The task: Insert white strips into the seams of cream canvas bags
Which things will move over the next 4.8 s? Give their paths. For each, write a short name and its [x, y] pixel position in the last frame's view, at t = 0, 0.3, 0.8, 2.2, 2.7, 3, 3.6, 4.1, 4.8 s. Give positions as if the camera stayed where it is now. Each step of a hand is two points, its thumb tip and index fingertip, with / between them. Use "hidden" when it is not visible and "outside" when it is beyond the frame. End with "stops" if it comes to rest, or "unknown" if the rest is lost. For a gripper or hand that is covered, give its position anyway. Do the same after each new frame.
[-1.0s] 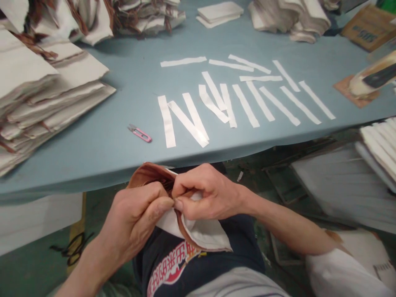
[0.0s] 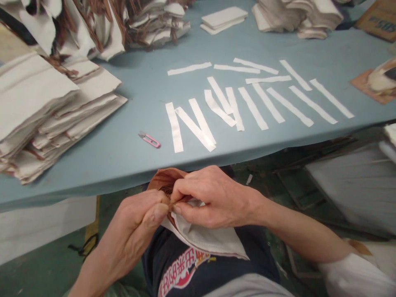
cream canvas bag with brown trim: [195, 227] [198, 232] [191, 233] [171, 212] [176, 196] [178, 189] [182, 178] stops
white fabric strip: [174, 127] [174, 127] [174, 127] [174, 127] [175, 130] [161, 122] [169, 127] [170, 119] [181, 144]
white fabric strip: [194, 129] [194, 129] [194, 129] [194, 129] [194, 129] [195, 133] [198, 141] [199, 142] [188, 137]
left hand: [168, 204]/[161, 229] [174, 216]/[153, 241] [168, 213]/[147, 245] unknown
right hand: [177, 204]/[178, 210] [168, 226]/[182, 218] [171, 215]/[176, 214] [159, 208]/[162, 209] [168, 125]/[174, 125] [167, 132]/[168, 134] [167, 118]/[168, 125] [166, 103]/[168, 108] [156, 118]/[175, 133]

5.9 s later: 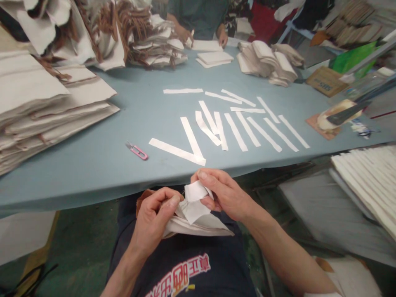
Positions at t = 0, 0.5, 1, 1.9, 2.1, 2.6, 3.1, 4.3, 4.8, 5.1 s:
cream canvas bag with brown trim: [189, 224] [189, 224] [189, 224] [189, 224] [179, 230] [173, 229] [172, 239] stops
white fabric strip: [196, 196] [190, 193] [188, 197] [185, 202] [177, 206] [178, 207] [169, 224] [177, 212] [174, 215] [173, 215]
left hand: [180, 200]/[178, 210] [175, 198]/[184, 186] [181, 192]/[181, 197] [177, 209]/[178, 204] [172, 217]/[162, 220] [176, 242]/[172, 245] [138, 234]/[147, 234] unknown
right hand: [193, 171]/[195, 194] [185, 193]/[191, 197] [193, 201]/[200, 202] [173, 204]/[174, 204] [177, 216]/[176, 218] [169, 207]/[173, 206] [166, 224]/[173, 225] [175, 207]/[180, 213] [172, 211]/[177, 216] [171, 211]/[177, 216]

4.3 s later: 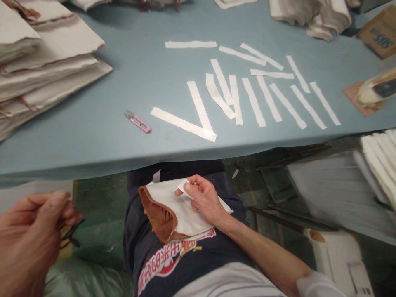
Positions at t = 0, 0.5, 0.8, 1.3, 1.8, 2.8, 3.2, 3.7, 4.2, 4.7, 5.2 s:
cream canvas bag with brown trim: [181, 211] [181, 211] [181, 211] [180, 206] [172, 184] [163, 189] [161, 189] [157, 190] [155, 184] [154, 181] [159, 186]
white fabric strip: [184, 188] [182, 190] [182, 190] [186, 185] [195, 207] [174, 174] [174, 173] [171, 175] [170, 175] [170, 194] [176, 203]
right hand: [181, 182]/[186, 188] [179, 187]/[183, 191] [177, 187]/[183, 191] [182, 181]/[186, 185] [174, 205]/[191, 206] [158, 171]/[167, 176] [155, 169]/[166, 175] [152, 173]/[166, 173] [148, 176]/[162, 176] [137, 183]/[164, 184] [159, 178]/[172, 183]

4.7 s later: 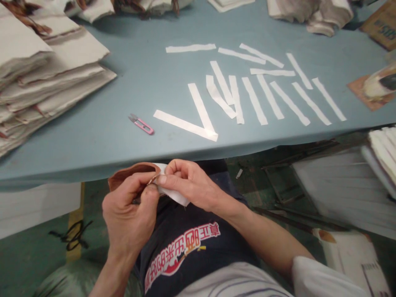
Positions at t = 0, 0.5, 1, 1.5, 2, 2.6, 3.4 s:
cream canvas bag with brown trim: [158, 180] [163, 185] [165, 199] [164, 203] [170, 204] [183, 214] [176, 214]
white fabric strip: [173, 191] [179, 201] [179, 231] [174, 228] [177, 232] [174, 233] [181, 247]
left hand: [151, 184]/[161, 181] [157, 185]/[168, 190] [154, 189]/[171, 202] [139, 189]/[150, 193] [137, 193]/[149, 196] [149, 193]/[163, 206] [150, 196]/[156, 212]
right hand: [142, 181]/[167, 183] [163, 177]/[175, 182] [154, 194]/[153, 171] [149, 196]/[171, 191] [158, 193]/[176, 188] [148, 199]/[169, 194] [174, 200]/[176, 204]

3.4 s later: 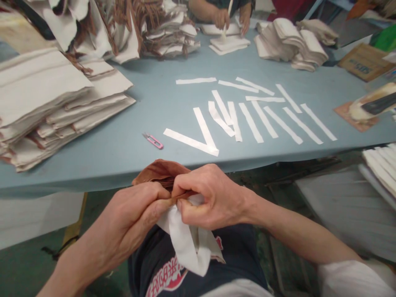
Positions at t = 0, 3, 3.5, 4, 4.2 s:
cream canvas bag with brown trim: [183, 219] [205, 205] [186, 196] [166, 202] [165, 198]
white fabric strip: [187, 246] [214, 168] [196, 167] [166, 182] [168, 180]
right hand: [182, 204]/[183, 208] [211, 185]/[209, 179] [193, 181]/[190, 176] [161, 192]/[172, 192] [166, 184]/[175, 191]

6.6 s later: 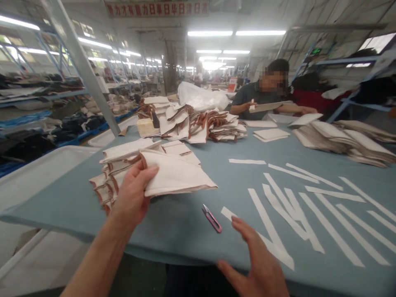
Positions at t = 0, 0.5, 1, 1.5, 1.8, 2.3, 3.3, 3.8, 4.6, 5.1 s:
cream canvas bag with brown trim: [174, 175] [182, 196] outside outside outside outside outside outside outside outside
left hand: [164, 162]/[160, 160] [132, 228]/[145, 230] unknown
right hand: [225, 257]/[231, 227] [212, 193]/[202, 186] [297, 292]/outside outside outside outside outside outside outside outside

